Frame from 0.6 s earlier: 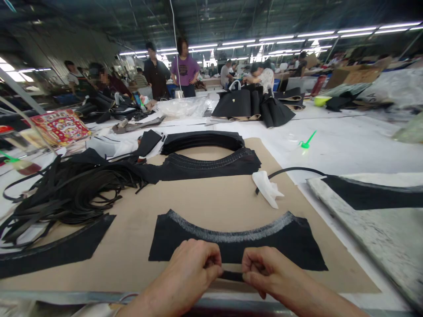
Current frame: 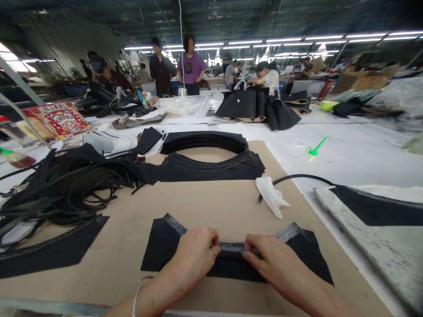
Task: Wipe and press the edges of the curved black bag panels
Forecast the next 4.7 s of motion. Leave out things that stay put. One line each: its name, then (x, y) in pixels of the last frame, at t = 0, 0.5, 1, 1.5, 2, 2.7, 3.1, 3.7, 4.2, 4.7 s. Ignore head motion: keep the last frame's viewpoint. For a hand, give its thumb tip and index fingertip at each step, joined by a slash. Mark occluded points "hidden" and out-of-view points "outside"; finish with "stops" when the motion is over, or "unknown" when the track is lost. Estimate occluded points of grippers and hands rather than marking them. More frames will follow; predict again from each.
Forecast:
narrow black reinforcing strip: (231, 255) (231, 252) (228, 251) (227, 249) (227, 249) (228, 249) (240, 251) (245, 251) (246, 250) (252, 248)
left hand: (216, 248)/(218, 252) (217, 245)/(219, 250) (213, 244)/(216, 248) (213, 243)/(215, 249) (213, 242)/(215, 248) (212, 244)/(214, 243) (221, 257)/(240, 253) (228, 259)/(248, 251) (237, 259)/(250, 252) (253, 257)/(271, 251)
right hand: (249, 250)/(251, 260) (247, 247)/(249, 256) (244, 247)/(246, 255) (244, 247)/(245, 255) (244, 246)/(245, 255) (245, 249)/(246, 239) (248, 249)/(250, 239) (276, 247)/(279, 252) (275, 248)/(280, 249) (291, 242)/(294, 241)

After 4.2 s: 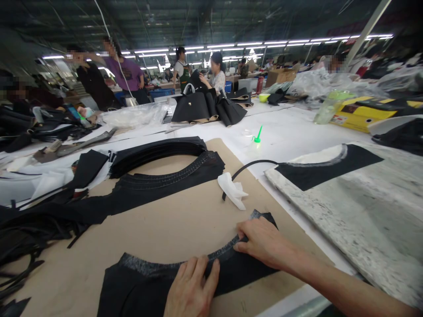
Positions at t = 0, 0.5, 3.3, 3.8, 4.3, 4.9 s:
narrow black reinforcing strip: (214, 260) (220, 254) (192, 271) (191, 268) (190, 265) (187, 267)
left hand: (205, 276)/(218, 261) (222, 264)/(237, 249) (106, 302)/(119, 291) (97, 271)/(104, 266) (117, 282)/(126, 276) (135, 280)/(130, 269)
right hand: (240, 245)/(244, 243) (252, 233)/(254, 229) unknown

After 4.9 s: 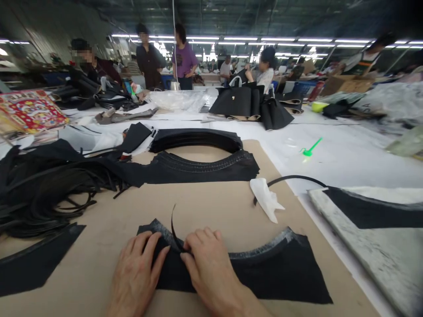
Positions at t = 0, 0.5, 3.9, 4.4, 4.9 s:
narrow black reinforcing strip: (215, 257) (224, 253) hidden hidden (235, 303)
left hand: (165, 248)/(160, 236) (186, 270)/(202, 258) (162, 276)/(171, 258) unknown
right hand: (187, 254)/(185, 254) (224, 242)/(232, 256) unknown

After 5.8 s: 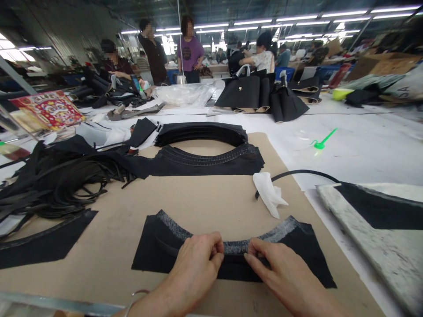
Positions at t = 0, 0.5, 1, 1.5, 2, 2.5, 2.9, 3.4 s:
narrow black reinforcing strip: (234, 259) (232, 251) (231, 251) (231, 251) (230, 251) (231, 251) (230, 251) (236, 251)
left hand: (216, 256)/(222, 260) (217, 249)/(220, 252) (216, 247)/(220, 250) (214, 248)/(220, 251) (213, 247)/(219, 248) (214, 249)/(222, 250) (210, 245)/(217, 243) (230, 265)/(243, 256)
right hand: (250, 253)/(253, 266) (249, 244)/(250, 257) (249, 244)/(249, 257) (248, 245)/(248, 257) (247, 244)/(248, 257) (247, 247)/(251, 250) (246, 248)/(255, 249) (273, 246)/(279, 250)

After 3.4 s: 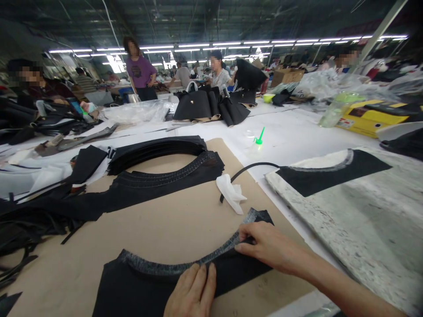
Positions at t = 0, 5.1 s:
narrow black reinforcing strip: (206, 266) (190, 277)
left hand: (201, 285)/(213, 268) (133, 290)/(134, 301)

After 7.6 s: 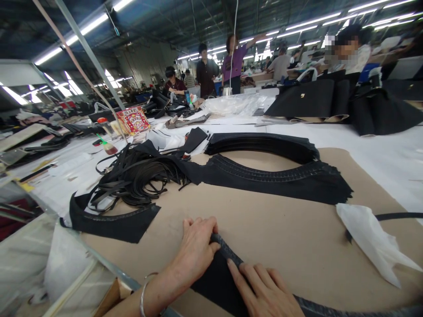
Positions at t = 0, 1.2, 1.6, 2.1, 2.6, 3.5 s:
narrow black reinforcing strip: (294, 305) (279, 293) (277, 294) (272, 293) (270, 291) (266, 287)
curved black bag panel with glued edge: (281, 311) (281, 311) (265, 302) (260, 303) (257, 300) (253, 297)
left hand: (216, 243)/(217, 237) (204, 240)/(218, 238) (202, 232)/(215, 227) (211, 240)/(214, 238) (210, 234)/(216, 241) (194, 225)/(212, 235)
right hand: (247, 286)/(232, 263) (230, 273)/(225, 258) (237, 267)/(223, 256) (226, 250)/(221, 245) (227, 252)/(219, 250) (231, 270)/(215, 242)

